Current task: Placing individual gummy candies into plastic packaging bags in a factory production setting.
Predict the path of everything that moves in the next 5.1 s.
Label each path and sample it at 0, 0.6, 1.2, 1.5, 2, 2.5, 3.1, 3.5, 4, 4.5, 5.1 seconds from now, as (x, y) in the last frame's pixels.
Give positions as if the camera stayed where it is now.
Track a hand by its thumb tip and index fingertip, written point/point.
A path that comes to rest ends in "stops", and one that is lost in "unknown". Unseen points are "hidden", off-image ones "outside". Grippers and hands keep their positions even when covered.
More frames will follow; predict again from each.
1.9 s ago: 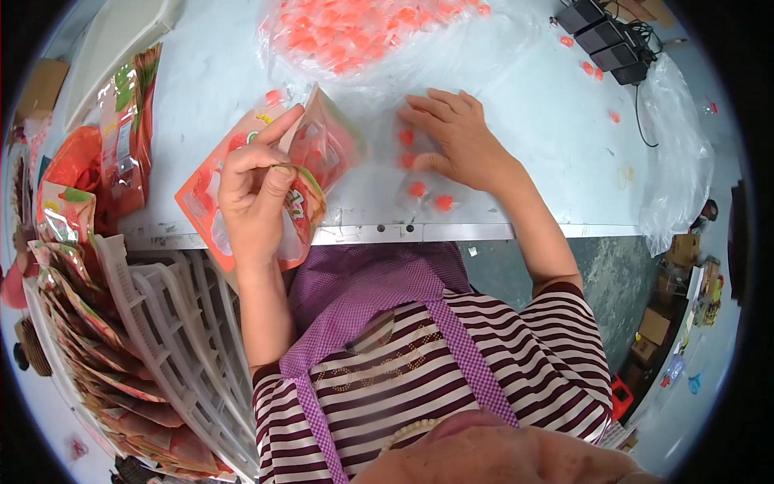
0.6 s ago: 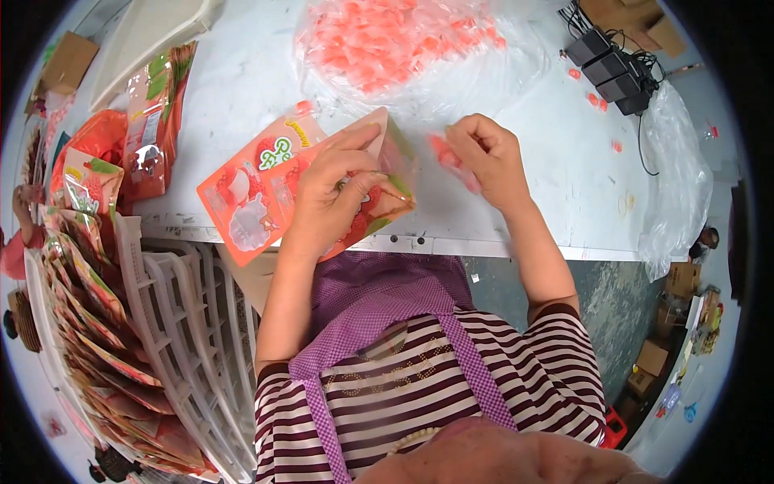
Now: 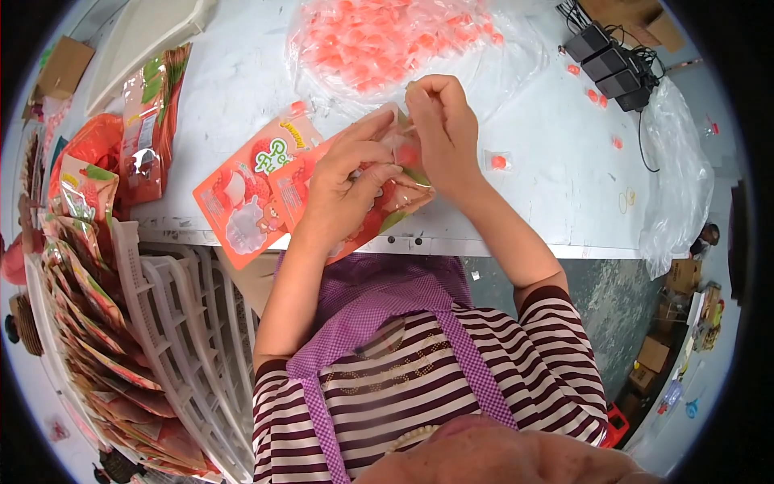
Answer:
pink lychee gummy pouch: (377, 191) (365, 187) (356, 167) (329, 165) (325, 172) (333, 168) (323, 167) (315, 173) (298, 178) (284, 183) (287, 186)
wrapped pink gummy: hidden (409, 196) (409, 196) (409, 196) (409, 192) (423, 161) (466, 151) (565, 135) (617, 143) stops
left hand: (390, 172)/(393, 162) (365, 156)/(360, 147) (331, 165)/(323, 156) (287, 181)/(283, 170) (286, 191)/(283, 177) (284, 185)/(278, 174) (283, 178)/(277, 176) (272, 189)/(263, 175) (257, 201)/(249, 188) (239, 216)/(229, 202) (242, 220)/(236, 206)
right hand: (411, 96)/(405, 98) (413, 159)/(375, 150) (521, 118)/(487, 116) (450, 184)/(464, 146) (401, 215)/(403, 172) (420, 183)/(420, 171) (476, 132)/(465, 146) (571, 131)/(557, 127) (454, 110)/(452, 102) (396, 93)/(393, 74) (420, 108)/(415, 98)

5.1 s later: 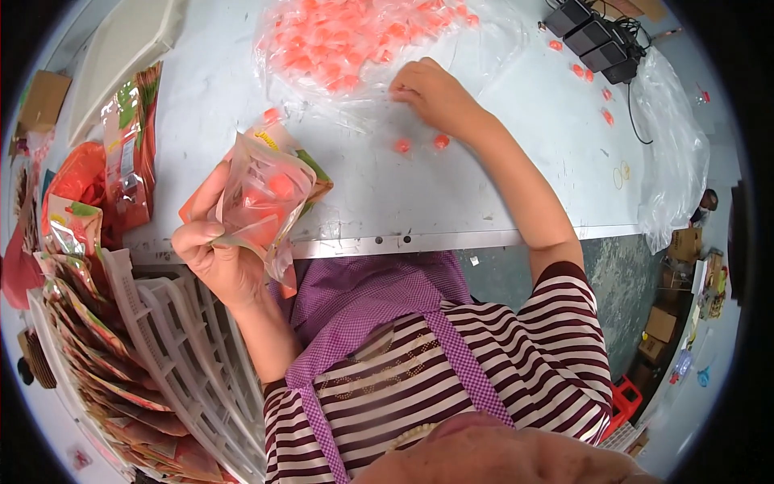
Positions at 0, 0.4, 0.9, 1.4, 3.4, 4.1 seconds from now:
pink lychee gummy pouch: (264, 200) (285, 195) (344, 206) (325, 202) (258, 245) (259, 222)
left hand: (223, 240)/(216, 226) (243, 230)/(234, 219) (334, 205)/(326, 199) (309, 201)/(302, 192) (192, 273)/(200, 228) (226, 248)/(217, 230)
right hand: (399, 99)/(393, 90) (404, 164)/(396, 139) (415, 118)/(427, 130) (338, 144)/(319, 125) (291, 196)/(269, 162) (286, 156)/(302, 149)

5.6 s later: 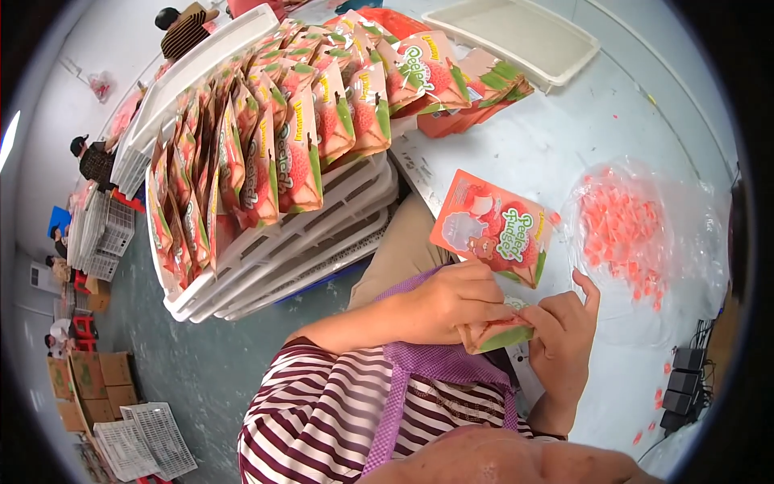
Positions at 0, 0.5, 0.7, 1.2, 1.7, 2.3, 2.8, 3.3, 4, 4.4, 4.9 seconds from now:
pink lychee gummy pouch: (496, 332) (496, 327) (494, 325) (497, 320) (494, 326) (496, 323) (480, 323) (197, 178) (151, 168) hidden hidden
pink lychee gummy pouch: (493, 227) (493, 227) (493, 227) (493, 227) (493, 227) (493, 227) (493, 227) (493, 227) (493, 224) (491, 224) (477, 243)
left hand: (490, 331)/(511, 312) (489, 326)/(507, 307) (488, 324)/(505, 307) (489, 324)/(505, 308) (489, 330)/(502, 314) (483, 325)/(492, 315) (451, 333)/(473, 291) (229, 254)/(227, 236) (160, 198)/(151, 181) (107, 229)/(103, 212) (452, 287)/(474, 264)
right hand: (535, 320)/(529, 312) (538, 314)/(537, 311) (538, 315)/(540, 312) (530, 319)/(534, 314) (527, 321)/(531, 321) (534, 328)/(531, 314) (547, 317)/(556, 319) (560, 281)/(565, 254) (505, 278)/(508, 245) (508, 256)/(526, 231) (514, 260)/(536, 233)

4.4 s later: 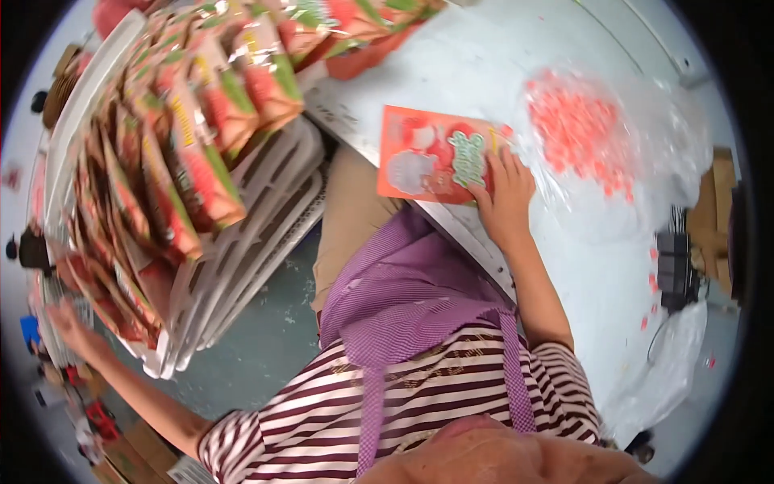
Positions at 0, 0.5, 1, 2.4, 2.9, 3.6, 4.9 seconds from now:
pink lychee gummy pouch: (441, 157) (431, 183) (439, 165) (435, 180) (438, 161) (427, 133) (427, 133)
left hand: (62, 334)/(50, 322) (420, 238)/(437, 206) (421, 191)/(431, 171) (432, 224)/(449, 212) (444, 183)/(439, 180) (434, 138)/(424, 146) (437, 137)/(426, 145)
right hand: (468, 185)/(480, 155) (475, 188)/(491, 154) (480, 178)/(474, 177) (462, 203)/(456, 183) (487, 186)/(486, 166) (510, 184)/(516, 163) (554, 222)/(557, 204)

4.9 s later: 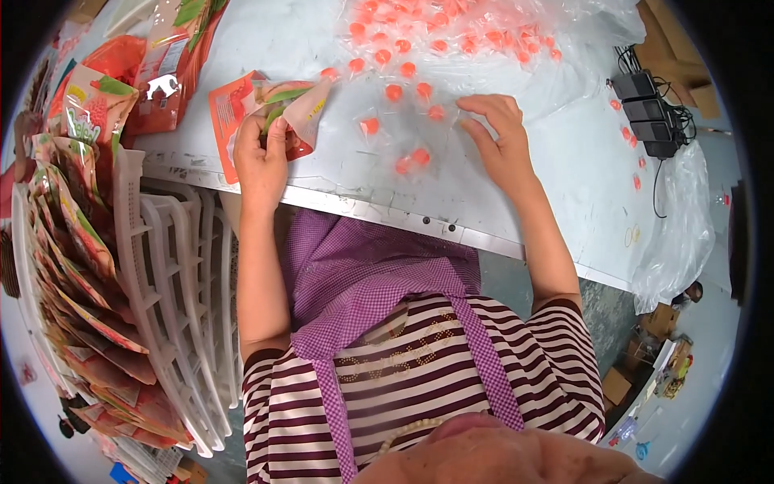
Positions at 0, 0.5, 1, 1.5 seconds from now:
wrapped pink gummy: (393, 92) (393, 92) (388, 133) (389, 140)
wrapped pink gummy: (437, 113) (439, 135) hidden hidden
left hand: (278, 118)/(275, 131) (277, 119)/(275, 134) (261, 122)/(264, 133) (259, 122)/(262, 133)
right hand: (466, 125)/(459, 104) (435, 138)/(422, 113) (397, 151)/(377, 124) (389, 115)/(378, 83)

